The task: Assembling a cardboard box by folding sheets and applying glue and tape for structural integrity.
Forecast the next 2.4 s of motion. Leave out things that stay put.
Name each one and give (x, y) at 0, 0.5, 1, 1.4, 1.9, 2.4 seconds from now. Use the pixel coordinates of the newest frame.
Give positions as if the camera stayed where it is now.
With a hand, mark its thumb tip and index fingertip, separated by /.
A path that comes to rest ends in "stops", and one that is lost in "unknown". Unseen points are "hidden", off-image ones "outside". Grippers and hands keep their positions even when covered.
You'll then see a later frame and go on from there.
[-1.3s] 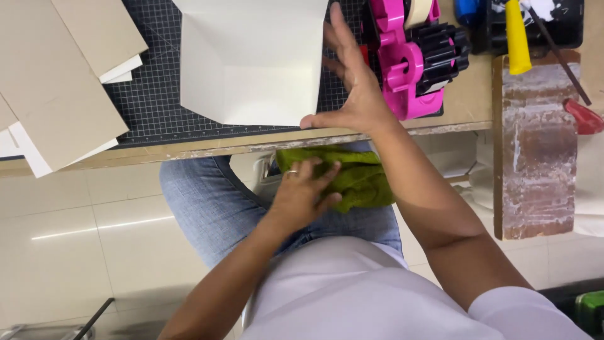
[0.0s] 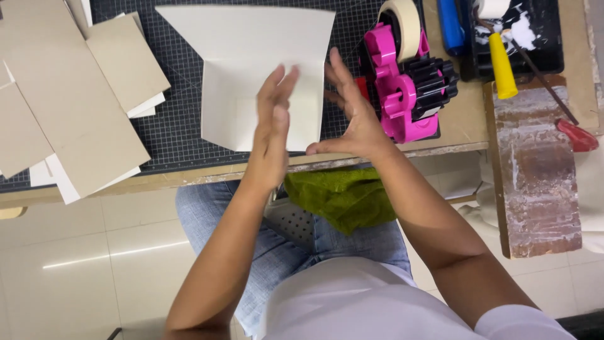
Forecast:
partly folded white cardboard box: (264, 79) (259, 67) (259, 70) (258, 72) (261, 70) (264, 75)
left hand: (281, 111)/(282, 70) (286, 112)/(281, 61) (265, 159)/(272, 105) (321, 205)/(326, 195) (354, 223)/(363, 198) (287, 34)/outside

